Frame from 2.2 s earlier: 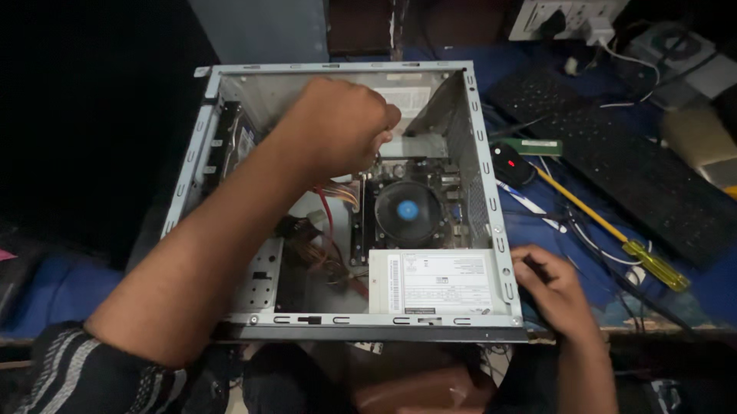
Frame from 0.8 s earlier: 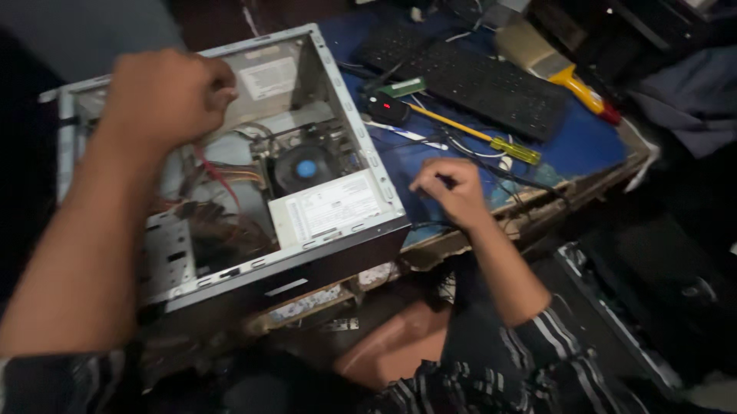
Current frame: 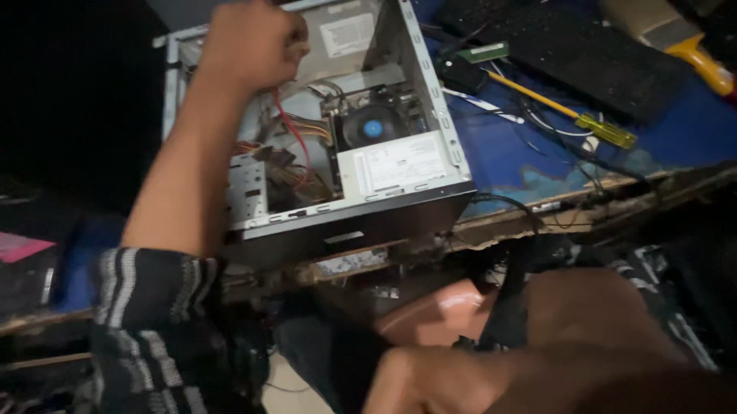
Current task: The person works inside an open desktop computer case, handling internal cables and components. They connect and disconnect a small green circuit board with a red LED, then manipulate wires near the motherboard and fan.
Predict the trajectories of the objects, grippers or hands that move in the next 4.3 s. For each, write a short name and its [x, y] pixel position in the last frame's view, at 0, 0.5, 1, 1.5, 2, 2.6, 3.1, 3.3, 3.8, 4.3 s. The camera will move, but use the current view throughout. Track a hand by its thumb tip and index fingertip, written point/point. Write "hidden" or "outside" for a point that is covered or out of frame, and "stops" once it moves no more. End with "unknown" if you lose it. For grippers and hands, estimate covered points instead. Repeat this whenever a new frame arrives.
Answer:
left hand: [308, 49]/[302, 36] [295, 40]/[293, 26] [306, 36]/[303, 22] [314, 35]/[310, 20] [320, 43]/[315, 29] [316, 52]/[312, 39] [318, 84]/[310, 74] [322, 102]/[305, 90] [342, 96]/[317, 86] [336, 74]/[311, 64]
right hand: outside [397, 371]/[345, 344] [459, 374]/[370, 356] [489, 391]/outside [549, 357]/outside outside/[550, 261] [450, 21]/[462, 40] [440, 51]/[456, 61] [453, 53]/[467, 58] [492, 23]/[512, 40]

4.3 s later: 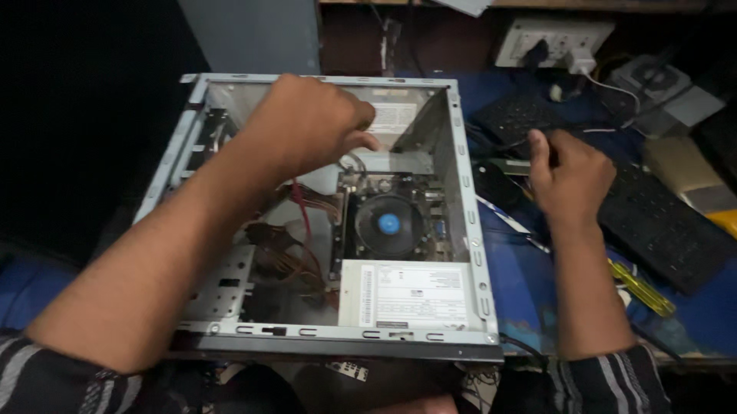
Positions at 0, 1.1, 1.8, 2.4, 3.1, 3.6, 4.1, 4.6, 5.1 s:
left hand: [375, 145]/[352, 128] [362, 148]/[342, 128] [360, 149]/[341, 123] [365, 147]/[343, 126] [402, 175]/[391, 156] [398, 183]/[388, 162] stops
right hand: [532, 134]/[547, 153] [497, 176]/[510, 161] [501, 177]/[518, 157] [502, 174]/[516, 156] [498, 171]/[518, 159] stops

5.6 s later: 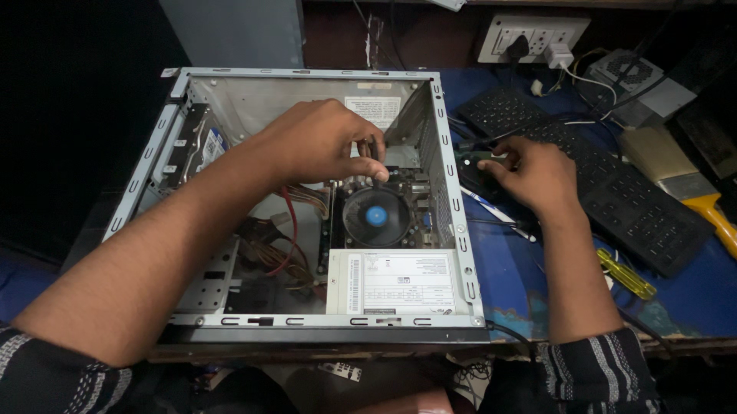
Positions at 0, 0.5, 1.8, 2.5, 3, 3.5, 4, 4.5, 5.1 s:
left hand: [384, 183]/[372, 164] [384, 180]/[373, 157] [382, 184]/[373, 164] [379, 157]/[365, 133] [333, 148]/[319, 122] [325, 149]/[304, 125] [345, 141]/[328, 119] [354, 146]/[334, 122] [352, 145]/[332, 125]
right hand: [481, 168]/[501, 156] [480, 169]/[499, 157] [479, 169]/[498, 158] [478, 169]/[498, 156] [490, 163]/[490, 154] [500, 160]/[490, 149] [495, 168]/[484, 151] stops

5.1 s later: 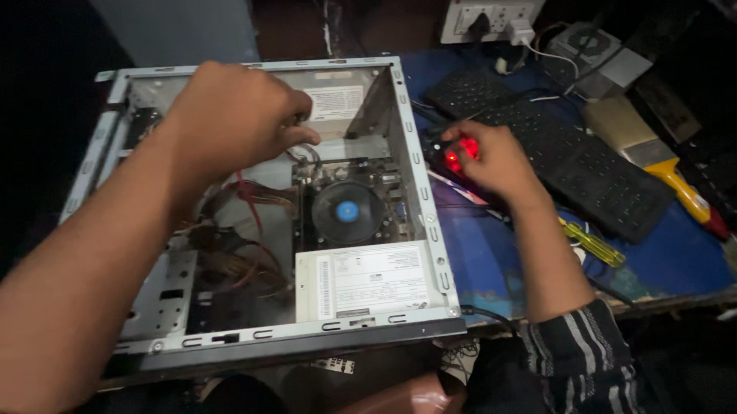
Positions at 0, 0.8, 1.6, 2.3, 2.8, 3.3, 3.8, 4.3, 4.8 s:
left hand: [314, 140]/[291, 121] [296, 148]/[282, 131] [312, 144]/[284, 124] [317, 142]/[295, 115] [316, 143]/[292, 118] [316, 144]/[292, 118] [313, 144]/[290, 124] [306, 143]/[289, 123] [374, 142]/[379, 147]
right hand: [464, 149]/[449, 135] [459, 153]/[446, 136] [455, 157]/[448, 142] [455, 155]/[450, 144] [458, 156]/[449, 145] [454, 155]/[450, 144] [453, 157]/[449, 144] [450, 159]/[445, 147] [433, 150]/[460, 90]

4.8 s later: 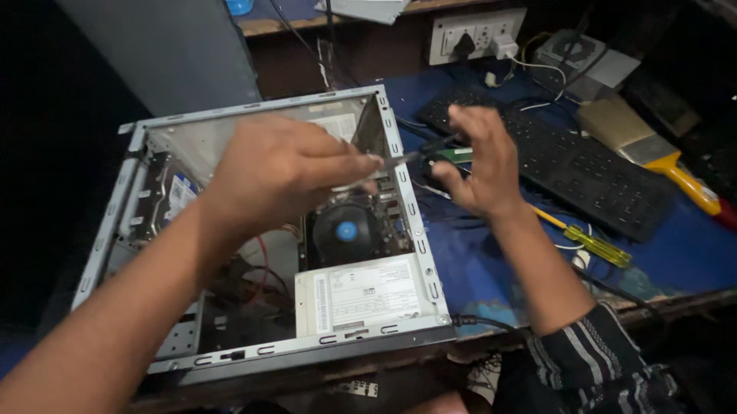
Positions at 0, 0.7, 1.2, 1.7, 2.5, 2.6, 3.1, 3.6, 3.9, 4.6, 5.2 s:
metal tweezers: [397, 161] [477, 111] [453, 137] [446, 145] [428, 153] [429, 152] [427, 159] [429, 160] [428, 161] [427, 159] [437, 141]
left hand: [367, 169]/[373, 173] [320, 159]/[326, 108] [310, 157]/[337, 88] [314, 139]/[299, 103] [309, 181]/[305, 148] [309, 182]/[305, 149] [313, 184]/[307, 153] [308, 185]/[303, 157] stops
right hand: [427, 169]/[446, 112] [476, 121]/[487, 111] [452, 126]/[458, 124] [441, 132]/[452, 123] [418, 155]/[431, 135] [419, 155]/[431, 135] [418, 157]/[434, 140] [418, 157]/[433, 143] [415, 162]/[431, 144] [415, 160]/[431, 144] [428, 142]/[439, 128]

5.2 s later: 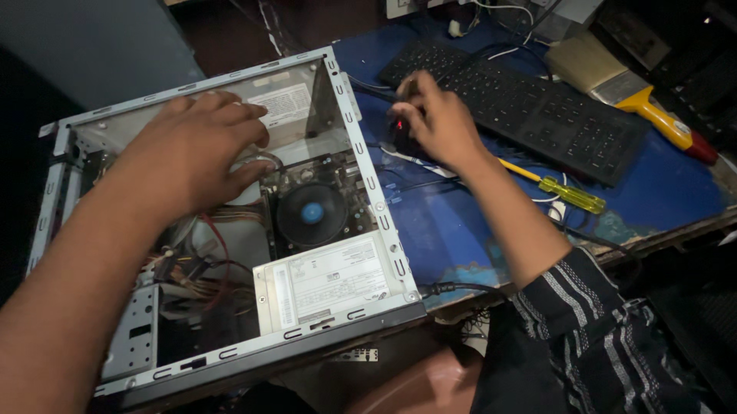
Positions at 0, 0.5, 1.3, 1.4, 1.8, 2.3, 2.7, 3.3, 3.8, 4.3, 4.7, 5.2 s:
metal tweezers: [402, 101] [396, 106] [393, 110] [392, 110] [391, 112] [394, 109] [392, 112] [390, 106] [386, 115] [409, 97] [406, 101] [402, 105]
left hand: [268, 171]/[259, 141] [270, 170]/[260, 141] [268, 173]/[261, 142] [268, 172]/[262, 142] [270, 173]/[261, 142] [268, 173]/[262, 144] [270, 173]/[262, 143] [282, 171]/[273, 141] [286, 172]/[274, 135] [285, 173]/[272, 143] [284, 173]/[274, 144] [277, 177]/[269, 146]
right hand: [392, 103]/[403, 86] [388, 116]/[398, 95] [384, 121]/[393, 104] [383, 122]/[392, 105] [383, 122]/[388, 104] [383, 117]/[388, 102] [379, 118]/[385, 102] [373, 116]/[380, 100] [369, 123]/[380, 110] [381, 96]/[398, 82] [373, 93]/[396, 67] [371, 101]/[395, 75]

